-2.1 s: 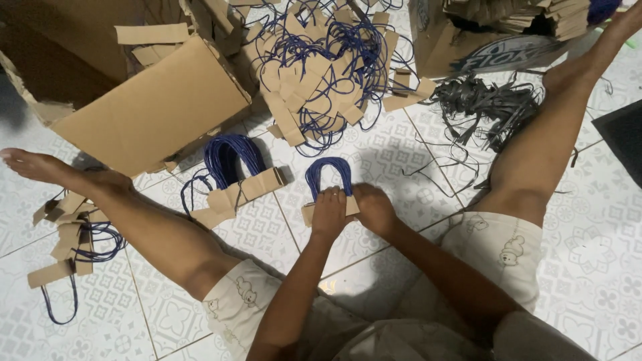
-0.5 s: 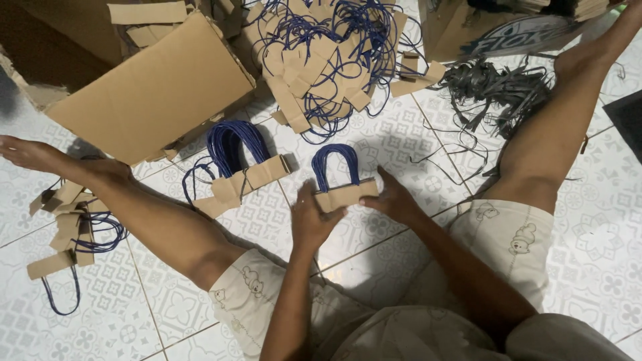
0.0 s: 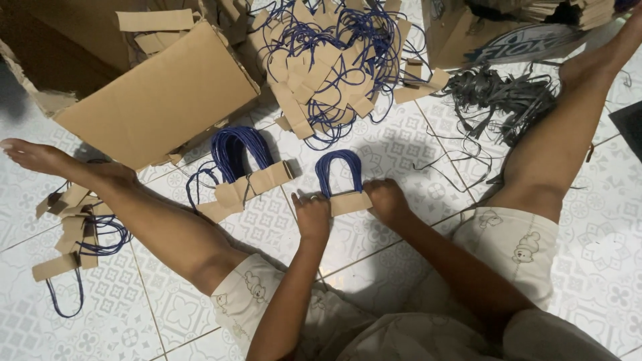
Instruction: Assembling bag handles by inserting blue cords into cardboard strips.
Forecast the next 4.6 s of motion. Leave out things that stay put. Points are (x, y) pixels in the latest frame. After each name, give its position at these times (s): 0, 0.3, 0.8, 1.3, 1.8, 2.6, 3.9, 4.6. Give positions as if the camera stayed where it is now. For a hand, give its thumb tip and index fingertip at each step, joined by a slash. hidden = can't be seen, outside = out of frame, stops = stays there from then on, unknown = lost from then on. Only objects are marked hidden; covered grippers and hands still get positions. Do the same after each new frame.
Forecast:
cardboard strip with blue cord loop: (294, 113) (294, 113) (294, 113) (294, 113) (297, 111) (348, 182) (346, 202) (345, 201)
left hand: (314, 205)/(315, 200) (347, 225)/(318, 176) (357, 226)/(349, 189) (368, 219)/(348, 184) (354, 208)/(348, 190) (324, 188)/(307, 185) (357, 215)/(346, 190) (358, 212)/(347, 188)
right hand: (371, 207)/(363, 187) (366, 215)/(369, 168) (354, 226)/(348, 194) (339, 162)/(338, 157) (312, 128)/(319, 117) (382, 179)/(370, 182) (370, 209)/(364, 187) (368, 208)/(362, 187)

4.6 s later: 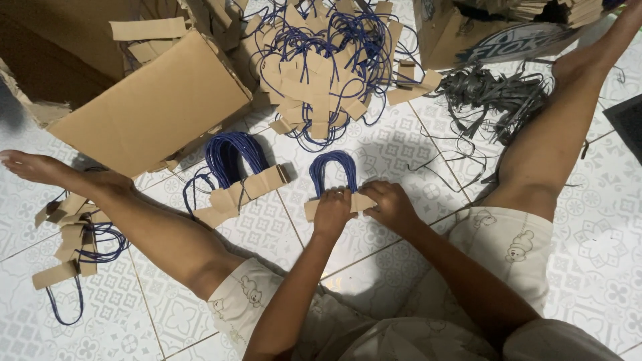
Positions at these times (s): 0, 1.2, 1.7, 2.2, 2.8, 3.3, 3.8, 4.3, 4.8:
left hand: (355, 215)/(343, 192) (362, 215)/(344, 181) (334, 187)/(316, 164) (331, 185)/(302, 167) (324, 189)/(311, 168) (327, 191)/(312, 166) (327, 194)/(312, 169) (325, 190)/(305, 168) (354, 226)/(344, 181)
right hand: (364, 211)/(358, 190) (356, 215)/(354, 187) (335, 182)/(348, 154) (337, 178)/(355, 149) (345, 172)/(350, 169) (343, 164)/(345, 160) (337, 159)/(331, 156) (327, 166)/(322, 156) (368, 216)/(360, 181)

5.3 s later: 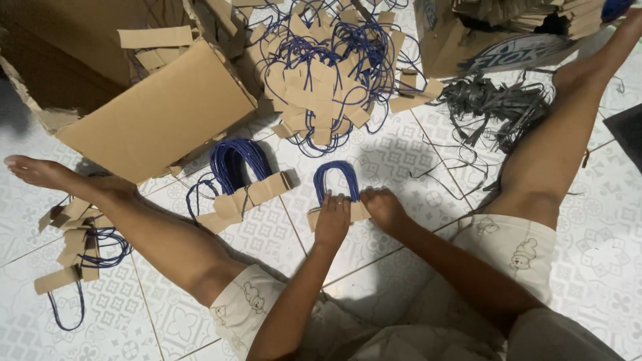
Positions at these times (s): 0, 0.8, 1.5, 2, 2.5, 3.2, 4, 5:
cardboard strip with blue cord loop: (322, 120) (324, 122) (313, 150) (321, 200) (331, 210) (322, 208) (343, 219) hidden
left hand: (350, 224)/(345, 198) (363, 225)/(363, 190) (334, 178)/(301, 168) (324, 200)/(323, 199) (332, 206)/(340, 206) (316, 205)/(324, 196) (328, 220)/(314, 210) (365, 231)/(348, 207)
right hand: (371, 207)/(362, 194) (317, 137)/(336, 126) (349, 185)/(344, 166) (373, 182)/(373, 179) (386, 172)/(379, 171) (380, 159)/(365, 163) (362, 213)/(362, 203) (345, 191)/(360, 187)

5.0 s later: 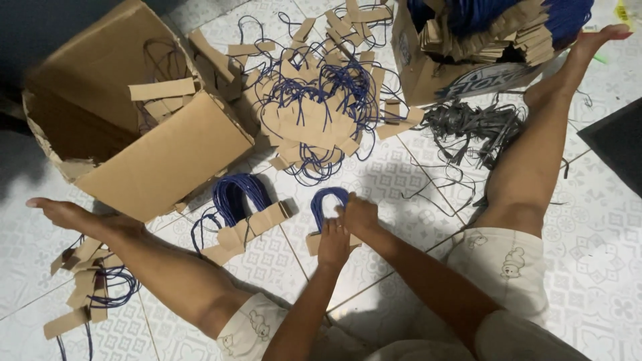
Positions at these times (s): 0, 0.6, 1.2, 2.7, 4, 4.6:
right hand: (337, 209)/(351, 205) (339, 194)/(340, 192) (331, 184)/(331, 188) (321, 187)/(319, 191) (329, 193)/(324, 173) (318, 189)/(323, 177)

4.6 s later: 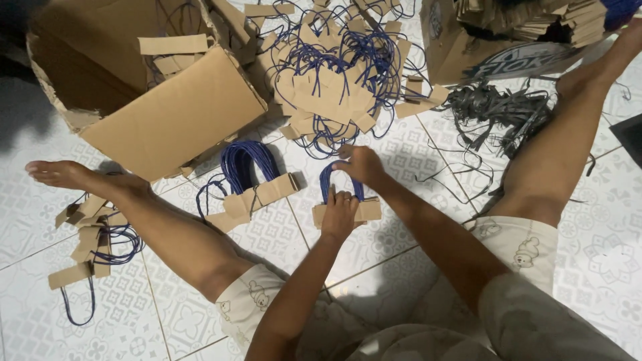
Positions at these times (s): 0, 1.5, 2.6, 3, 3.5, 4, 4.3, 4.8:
cardboard strip with blue cord loop: hidden (327, 107) (327, 107) (327, 107) (325, 110) (332, 111) (359, 174) (360, 249)
left hand: (361, 223)/(350, 199) (327, 209)/(307, 196) (365, 177)/(350, 159) (338, 124)/(330, 121) (334, 120)/(318, 125) (337, 122)/(332, 124) (362, 177)/(343, 171) (345, 212)/(347, 210)
right hand: (334, 168)/(341, 156) (362, 208)/(380, 180) (626, 33)/(581, 19) (636, 21)/(606, 3) (590, 40)/(586, 20) (616, 45)/(592, 31) (397, 181)/(412, 162) (380, 197)/(372, 188)

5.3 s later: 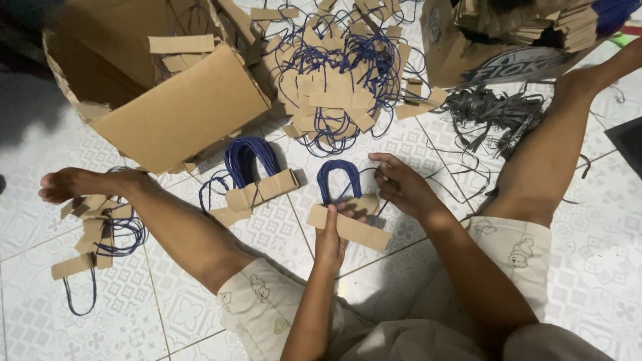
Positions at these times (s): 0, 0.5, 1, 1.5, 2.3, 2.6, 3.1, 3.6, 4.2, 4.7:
cardboard strip with blue cord loop: (349, 228) (340, 219) (343, 208) (342, 207) hidden hidden hidden hidden hidden hidden
left hand: (332, 203)/(340, 205) (325, 203)/(326, 199) (339, 208)/(323, 199) (329, 205)/(313, 188) (332, 190)/(319, 187) (329, 190)/(321, 190) (341, 186)/(313, 181) (353, 227)/(343, 190) (362, 223)/(346, 190) (369, 215)/(355, 195)
right hand: (382, 165)/(371, 156) (363, 215)/(364, 206) (364, 199)/(360, 199) (356, 215)/(355, 197) (344, 182)/(362, 168) (350, 173)/(356, 171) (350, 182)/(363, 163) (369, 225)/(362, 192) (370, 223)/(363, 184) (364, 226)/(358, 199)

